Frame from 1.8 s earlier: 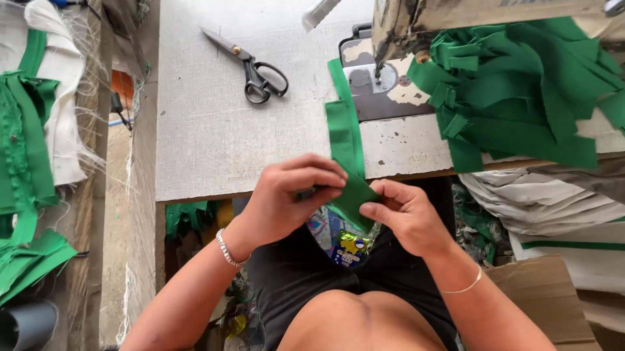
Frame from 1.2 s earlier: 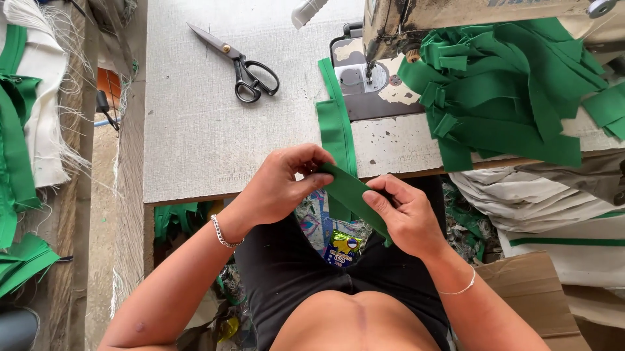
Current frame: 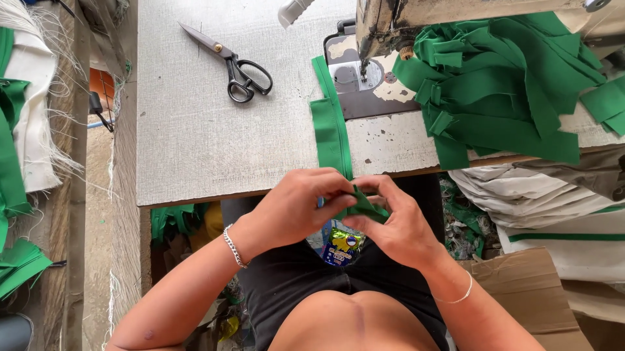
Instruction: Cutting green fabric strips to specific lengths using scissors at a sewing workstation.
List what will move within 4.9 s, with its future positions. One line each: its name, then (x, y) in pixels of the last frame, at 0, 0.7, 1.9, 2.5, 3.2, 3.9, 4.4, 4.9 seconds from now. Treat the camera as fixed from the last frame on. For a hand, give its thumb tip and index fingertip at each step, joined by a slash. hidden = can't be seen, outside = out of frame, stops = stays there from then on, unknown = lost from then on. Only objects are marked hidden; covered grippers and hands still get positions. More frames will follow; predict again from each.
green fabric strip: (363, 205) (368, 192) (384, 209) (380, 210) (381, 210) (373, 198) (383, 186) (392, 173)
green zipper with fabric strip attached: (331, 129) (331, 129) (331, 129) (331, 129) (331, 129) (331, 129) (352, 148) (358, 148)
left hand: (352, 199)/(352, 196) (363, 197)/(361, 170) (384, 205)/(384, 199) (375, 198)/(371, 199) (370, 196)/(369, 199) (363, 196)/(360, 199) (354, 157)/(349, 125) (362, 159)/(362, 124)
right hand: (345, 217)/(350, 186) (365, 202)/(362, 177) (385, 202)/(389, 210) (390, 200)/(389, 181) (379, 203)/(378, 196) (370, 196)/(371, 201) (371, 148)/(372, 154) (367, 120)/(366, 115)

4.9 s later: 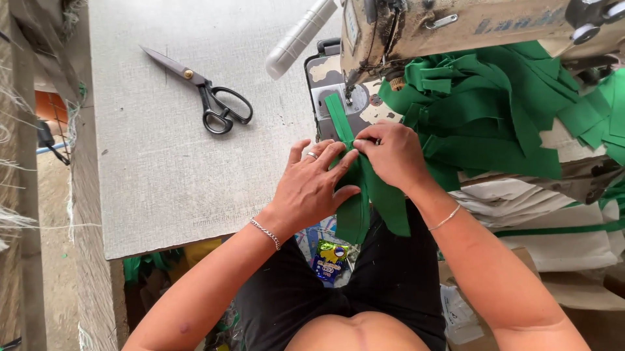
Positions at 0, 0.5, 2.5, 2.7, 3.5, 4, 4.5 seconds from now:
green fabric strip: (388, 197) (384, 188) (379, 175) (378, 166) (381, 171) stops
green zipper with fabric strip attached: (353, 175) (353, 178) (351, 167) (350, 156) (352, 151) (352, 149) (352, 158)
left hand: (358, 188)/(355, 151) (356, 189)/(354, 157) (357, 182)/(349, 142) (355, 166)/(346, 128) (354, 162)/(348, 125) (357, 155)/(352, 118) (356, 149)/(349, 114)

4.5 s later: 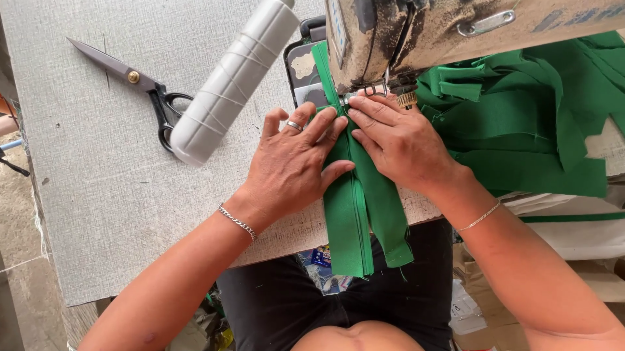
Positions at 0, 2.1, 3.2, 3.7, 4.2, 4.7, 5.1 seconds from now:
green fabric strip: (383, 195) (378, 172) (383, 153) (388, 204) (397, 190) (404, 205) (389, 218)
green zipper with fabric strip attached: (345, 180) (344, 175) (344, 198) (354, 242) (356, 265) (356, 265) (346, 195)
left hand: (351, 165)/(342, 119) (351, 155)/(342, 113) (355, 145)/(366, 133) (374, 190)/(360, 198) (369, 194)/(370, 207) (401, 238)/(378, 238) (351, 243)/(355, 203)
right hand: (354, 130)/(347, 111) (530, 205)/(514, 214) (420, 191)/(420, 191) (379, 243)/(400, 185) (360, 171)/(368, 141) (372, 185)/(364, 161) (374, 223)/(370, 214)

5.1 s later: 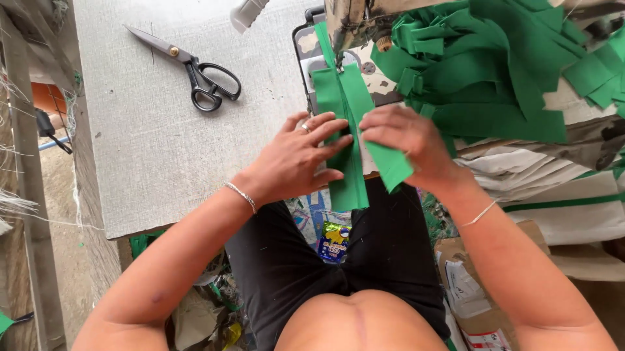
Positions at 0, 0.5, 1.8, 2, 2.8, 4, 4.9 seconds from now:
green fabric strip: (376, 141) (368, 131) (362, 122) (361, 114) (361, 98) (352, 93) (353, 84)
green zipper with fabric strip attached: (342, 132) (338, 120) (341, 131) (340, 132) (337, 108) (329, 95) (327, 80)
left hand: (346, 172)/(349, 137) (343, 172)/(347, 145) (344, 147)/(346, 126) (340, 140)/(345, 122) (343, 132)/(346, 109) (343, 147)/(348, 128) (340, 147)/(351, 135)

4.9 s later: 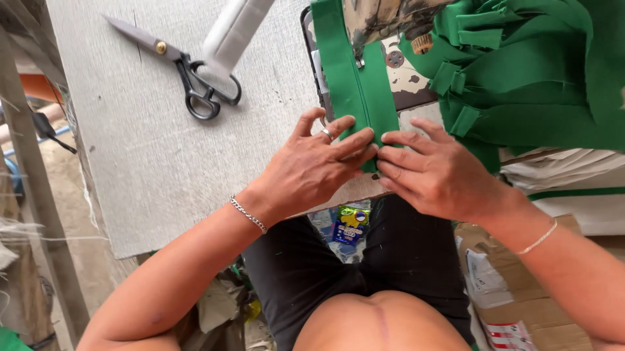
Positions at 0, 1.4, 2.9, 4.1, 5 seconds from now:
black-handled scissors: (176, 56) (176, 56) (176, 56) (176, 56) (215, 140)
green fabric strip: (377, 90) (368, 62) outside (272, 128) (269, 205)
green zipper with fabric strip attached: (345, 83) (329, 39) outside (260, 139) (197, 261)
left hand: (359, 165)/(373, 149) (350, 120)/(354, 92) (348, 85)/(353, 44) (328, 155)/(318, 151) (262, 227)/(259, 218)
right hand: (378, 177)/(379, 165) (369, 127)/(366, 99) (518, 138)/(539, 118) unknown

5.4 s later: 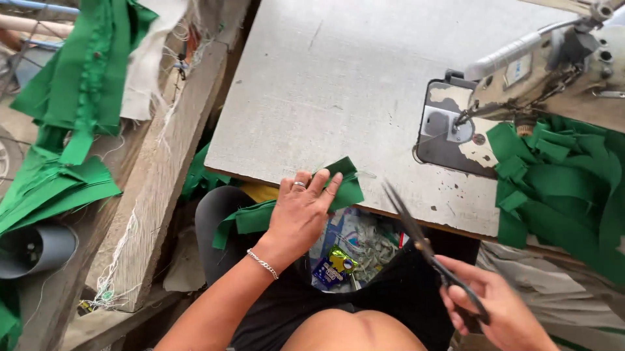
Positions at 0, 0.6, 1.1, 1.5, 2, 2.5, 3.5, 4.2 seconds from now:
black-handled scissors: (430, 255) (397, 126) (353, 73) stops
green fabric strip: (342, 197) (348, 187) (355, 174) (357, 183) (343, 118) (308, 123) stops
green zipper with fabric strip attached: (269, 213) (270, 198) (345, 166) (342, 172) (316, 113) (288, 129) (293, 129) (294, 126)
left hand: (331, 213)/(339, 174) (353, 199)/(338, 169) (339, 169)/(353, 148) (332, 191)/(339, 168) (300, 185)/(301, 162) (307, 190)/(299, 173) (286, 191)/(278, 188) (293, 193)/(294, 200)
right hand: (451, 289)/(438, 255) (395, 163)/(408, 131) (348, 174)/(366, 131) (363, 159)/(357, 150) (342, 50)/(351, 51) (312, 187)/(302, 173) (310, 192)/(302, 175) (312, 198)/(298, 175)

